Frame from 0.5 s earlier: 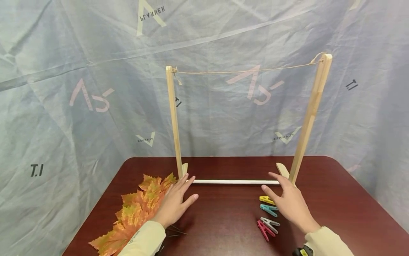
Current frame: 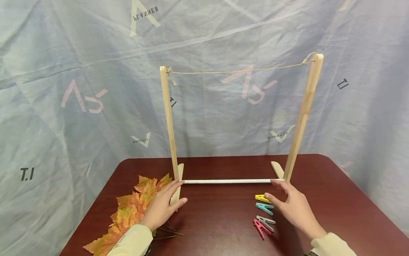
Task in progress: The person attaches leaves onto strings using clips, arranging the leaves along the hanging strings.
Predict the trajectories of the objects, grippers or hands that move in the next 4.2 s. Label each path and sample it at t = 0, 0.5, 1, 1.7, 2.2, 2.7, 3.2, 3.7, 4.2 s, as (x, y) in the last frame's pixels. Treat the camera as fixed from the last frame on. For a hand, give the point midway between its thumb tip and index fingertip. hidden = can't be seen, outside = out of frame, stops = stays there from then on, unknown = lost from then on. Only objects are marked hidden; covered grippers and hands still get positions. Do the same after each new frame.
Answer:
red clothespin: (261, 228) (261, 228) (261, 228) (261, 228) (260, 227) (260, 227) (260, 223) (261, 212) (258, 202)
orange maple leaf: (109, 241) (109, 241) (109, 241) (109, 241) (119, 233) (120, 232) (124, 228) (130, 223) (140, 219)
left hand: (194, 188) (190, 195) (183, 207) (176, 235) (174, 241) (174, 243) (176, 238) (179, 233) (184, 220)
right hand: (274, 187) (273, 199) (274, 212) (270, 230) (269, 234) (269, 235) (271, 230) (271, 217) (267, 201)

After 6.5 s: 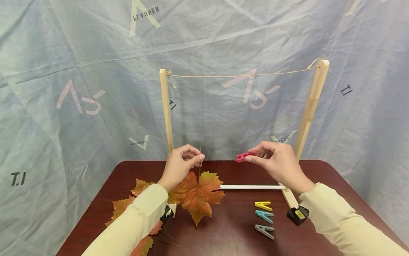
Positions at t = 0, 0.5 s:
red clothespin: (244, 156) (242, 138)
orange maple leaf: (198, 193) (202, 180)
left hand: (211, 157) (216, 141)
right hand: (255, 157) (254, 137)

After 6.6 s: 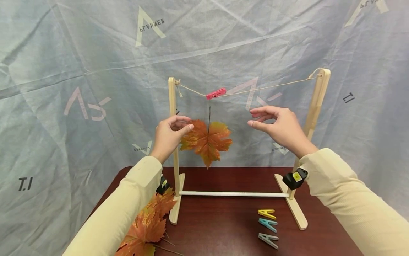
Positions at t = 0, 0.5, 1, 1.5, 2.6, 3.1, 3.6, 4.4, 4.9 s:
left hand: (200, 123) (196, 128) (191, 133) (189, 138) (190, 143) (188, 149) (186, 155) (185, 170) (187, 181)
right hand: (255, 118) (258, 126) (259, 133) (261, 137) (268, 144) (270, 148) (271, 155) (269, 170) (270, 179)

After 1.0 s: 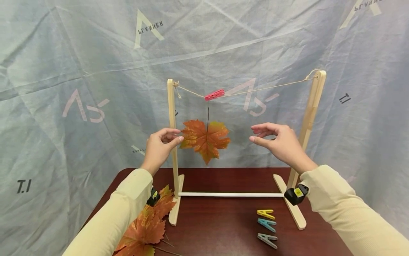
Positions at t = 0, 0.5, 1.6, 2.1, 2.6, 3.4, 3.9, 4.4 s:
left hand: (190, 134) (188, 139) (189, 144) (187, 149) (185, 156) (185, 171) (186, 182) (183, 193)
right hand: (257, 133) (259, 137) (266, 144) (268, 148) (269, 155) (268, 170) (268, 179) (271, 190)

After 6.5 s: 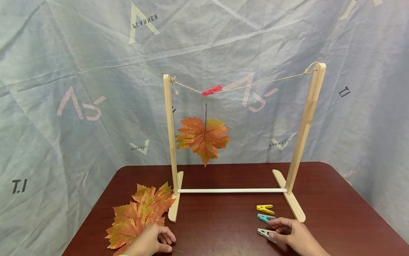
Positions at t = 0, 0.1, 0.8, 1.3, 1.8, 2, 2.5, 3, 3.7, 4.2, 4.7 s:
gray clothespin: (265, 234) (265, 234) (266, 233) (266, 234) (266, 228) (267, 222) (265, 210) (264, 204) (266, 194) (265, 187) (266, 183)
orange maple leaf: (130, 230) (130, 230) (130, 230) (129, 230) (128, 231) (128, 231) (131, 230) (136, 228) (153, 232) (168, 234) (183, 229)
left hand: (181, 246) (181, 246) (179, 250) (180, 248) (180, 242) (181, 241) (185, 233) (190, 225) (198, 216) (206, 206) (212, 194)
right hand: (275, 227) (275, 228) (273, 235) (274, 235) (275, 229) (274, 223) (272, 212) (271, 204) (272, 192) (272, 185) (274, 181)

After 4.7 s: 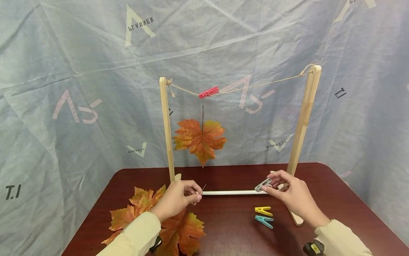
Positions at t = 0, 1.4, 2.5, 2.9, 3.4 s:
gray clothespin: (263, 185) (264, 161) (254, 133) (251, 123) (250, 111)
orange maple leaf: (181, 232) (204, 209) (220, 186) (222, 178) (229, 167)
left hand: (209, 196) (225, 173) (237, 150) (238, 139) (242, 128)
right hand: (271, 182) (271, 156) (264, 133) (262, 122) (259, 108)

